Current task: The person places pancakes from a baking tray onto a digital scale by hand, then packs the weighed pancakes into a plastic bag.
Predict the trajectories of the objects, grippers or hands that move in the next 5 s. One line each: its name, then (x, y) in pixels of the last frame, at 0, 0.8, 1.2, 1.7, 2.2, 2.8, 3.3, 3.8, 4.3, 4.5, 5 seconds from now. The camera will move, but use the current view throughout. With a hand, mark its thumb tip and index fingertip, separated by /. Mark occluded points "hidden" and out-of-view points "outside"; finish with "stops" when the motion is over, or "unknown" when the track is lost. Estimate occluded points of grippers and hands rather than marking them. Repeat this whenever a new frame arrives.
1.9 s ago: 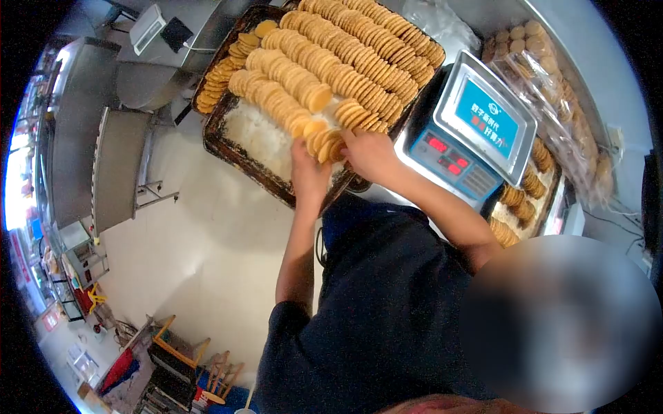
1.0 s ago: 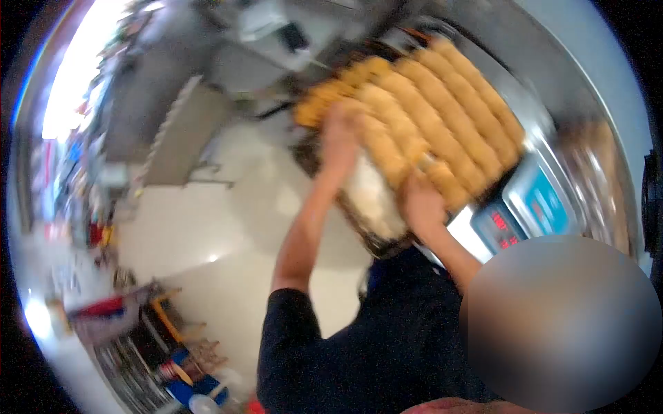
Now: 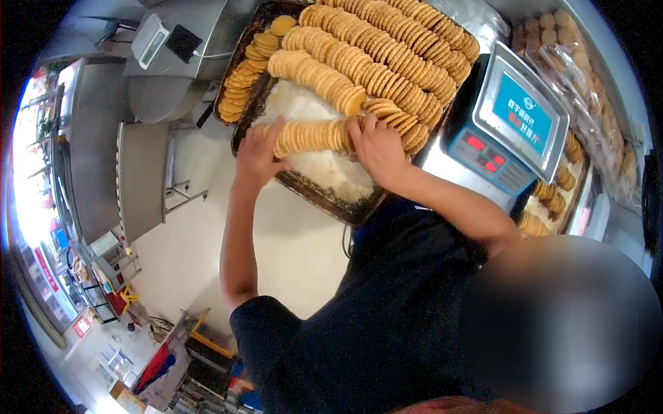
long row of small pancakes: (314, 137) (306, 136) (287, 139) (491, 110) (517, 137) (511, 132) stops
single small round pancake: hidden hidden hidden hidden hidden hidden hidden hidden (367, 153) (363, 152) (452, 167)
left hand: (287, 162)/(283, 121) (294, 154)/(292, 117) (275, 162)/(276, 122) (480, 122)/(512, 94) (519, 148)/(535, 127) (475, 188)/(473, 181) (466, 187)/(464, 183) (357, 168)/(352, 160) (369, 165)/(363, 159) (381, 167)/(371, 160) (449, 166)/(445, 159)
right hand: (359, 152)/(361, 118) (344, 136)/(342, 118) (336, 139)/(332, 123) (519, 144)/(531, 117) (541, 164)/(550, 145) (553, 208)/(555, 204) (553, 197)/(554, 193) (531, 179)/(533, 174) (525, 183)/(527, 177) (525, 184)/(527, 179) (489, 198)/(489, 182)

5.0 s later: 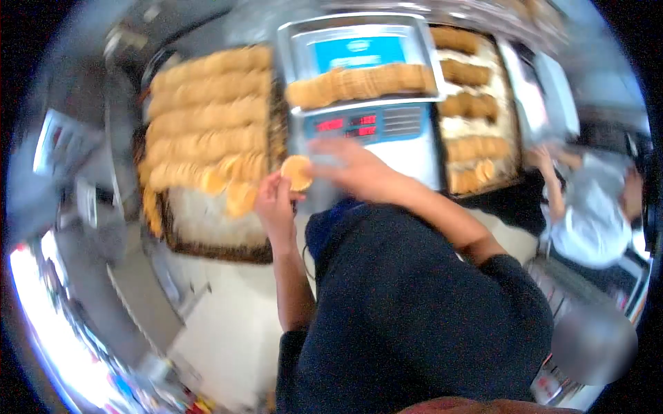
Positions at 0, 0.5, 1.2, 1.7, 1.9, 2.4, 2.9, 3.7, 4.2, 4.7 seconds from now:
single small round pancake: (297, 172) (439, 79) (432, 83) (432, 83) (432, 83) (432, 83) (432, 83) (432, 83) hidden hidden
clear plastic bag: hidden hidden hidden hidden hidden (536, 104) (536, 104) (540, 86) (569, 63) (415, 107)
left hand: (285, 177)/(283, 172) (329, 162)/(332, 154) (333, 170)/(331, 159) (331, 172)/(327, 163) (335, 171)/(333, 183) (353, 166)/(345, 163) (378, 144)/(367, 156) (396, 145)/(388, 147) (402, 158)/(394, 152) (415, 126)/(413, 104)
right hand: (337, 177)/(309, 169) (444, 82)/(448, 80) (460, 108)/(457, 103) (457, 106)/(455, 104) (446, 112)/(446, 119) (450, 116)/(446, 114) (519, 78)/(522, 77) (535, 73)/(537, 74) (571, 69)/(572, 71) (433, 157)/(445, 128)

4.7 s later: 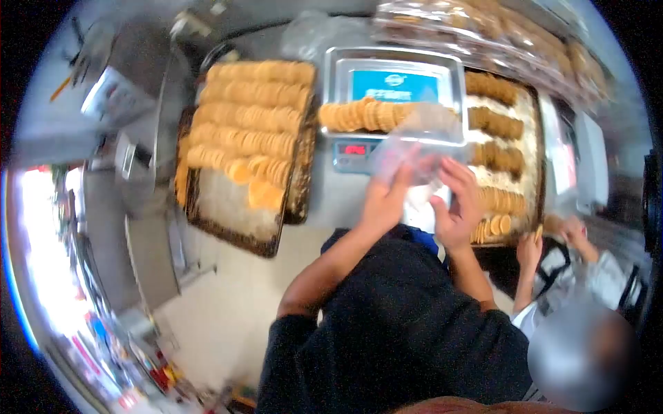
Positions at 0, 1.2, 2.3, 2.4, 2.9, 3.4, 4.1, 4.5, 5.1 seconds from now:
clear plastic bag: (416, 147) (338, 196) (363, 200) (347, 207) (364, 223) (355, 212) (367, 207) stops
left hand: (409, 164)/(418, 144) (337, 204)/(341, 203) (332, 219)/(328, 214) (339, 215)/(333, 196) (347, 210)/(351, 197) (342, 200)/(347, 189) (343, 192)/(335, 173) (351, 131)/(355, 121) (339, 158)/(336, 150)
right hand: (423, 196)/(440, 171) (348, 231)/(353, 213) (387, 205)/(394, 198) (369, 225)/(377, 216) (376, 202)/(383, 193) (364, 228)/(366, 220) (414, 174)/(417, 170) (368, 132)/(392, 98) (454, 152)/(469, 139)

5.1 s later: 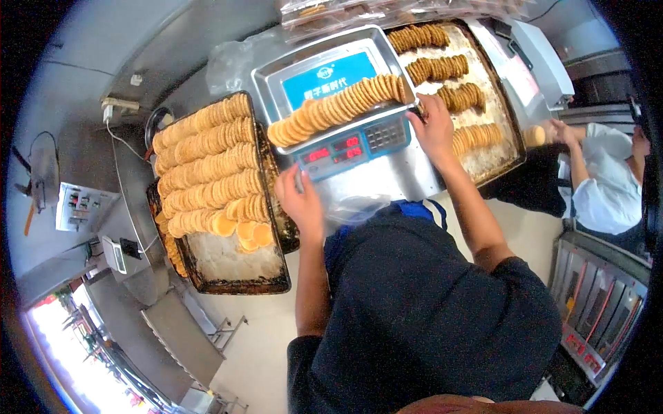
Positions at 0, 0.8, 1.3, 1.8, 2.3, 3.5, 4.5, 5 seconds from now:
clear plastic bag: (357, 205) (357, 205) (357, 205) (357, 205) (357, 205) (357, 205) (332, 216) (338, 219)
short stack of small pancakes: hidden (348, 98) (318, 78) (320, 73) (351, 127) (392, 180) (360, 241) (397, 216)
left hand: (304, 171)/(297, 165) (362, 114)/(350, 85) (330, 86)/(308, 69) (309, 73)/(308, 64) (284, 120)/(331, 106) (320, 183)/(329, 168) (340, 225)/(338, 221) (381, 227)/(375, 220)
right hand: (409, 114)/(418, 95) (391, 105)/(401, 74) (387, 103)/(398, 69) (378, 80)/(348, 96) (349, 149)/(359, 87) (377, 196)/(377, 155) (376, 246)/(368, 217) (399, 221)/(387, 202)

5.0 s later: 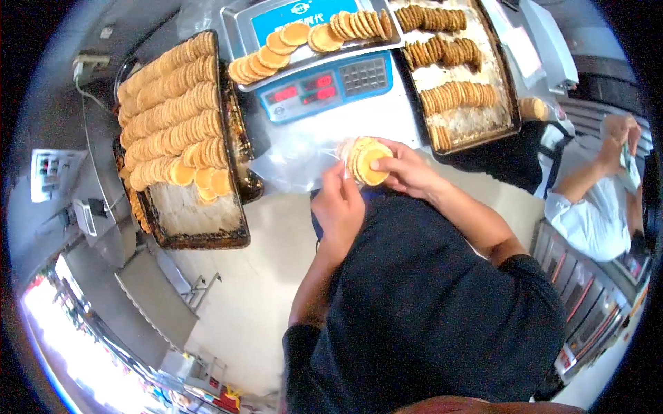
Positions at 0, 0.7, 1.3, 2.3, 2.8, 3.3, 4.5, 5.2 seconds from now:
clear plastic bag: (298, 164) (325, 165) (284, 155) (303, 146) (294, 145) (297, 148) (293, 151) (293, 151)
short stack of small pancakes: (365, 160) (340, 157) (293, 149) (285, 145) (277, 145) stops
short stack of small pancakes: (250, 68) (250, 68) (250, 68) (250, 68) (250, 68) (250, 68) (296, 95) (351, 126)
left hand: (348, 175)/(341, 167) (367, 169)/(365, 168) (329, 154)/(318, 149) (352, 154)/(349, 142) (344, 151)/(341, 142) (346, 151)/(324, 136) (271, 139)/(291, 117) (313, 116)/(338, 98)
right hand: (370, 170)/(358, 147) (347, 164)/(336, 145) (305, 168)/(292, 143) (308, 150)/(301, 137) (297, 153)/(291, 143) (326, 86)/(323, 82) (314, 108)/(291, 68) (357, 143)/(349, 112)

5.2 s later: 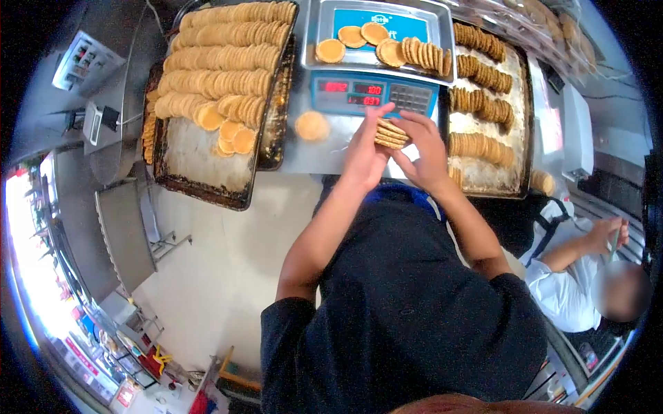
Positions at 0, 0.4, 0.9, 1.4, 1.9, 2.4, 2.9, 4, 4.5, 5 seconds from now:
clear plastic bag: (331, 135) (327, 145) (328, 141) (331, 141) (335, 140) (332, 145) (339, 136) (333, 135) (338, 129) (344, 129)
short stack of small pancakes: (391, 134) (406, 167) (331, 138) (325, 133) (325, 131) (321, 140) (327, 129) (322, 125) (330, 120) (333, 123)
left hand: (365, 111)/(388, 106) (388, 166)/(370, 148) (372, 157)/(366, 147) (377, 164)/(372, 140) (386, 167)/(389, 145) (387, 168)/(392, 145) (388, 168)/(391, 143) (380, 165)/(383, 147) (381, 160)/(383, 147) (388, 159)/(386, 148)
right hand: (391, 149)/(397, 119) (409, 168)/(409, 163) (350, 153)/(348, 158) (338, 142)/(336, 143) (335, 134)/(333, 131) (332, 143)/(335, 143) (333, 142)/(334, 136) (327, 132)/(333, 149) (327, 141)/(330, 137) (344, 145)/(341, 129)

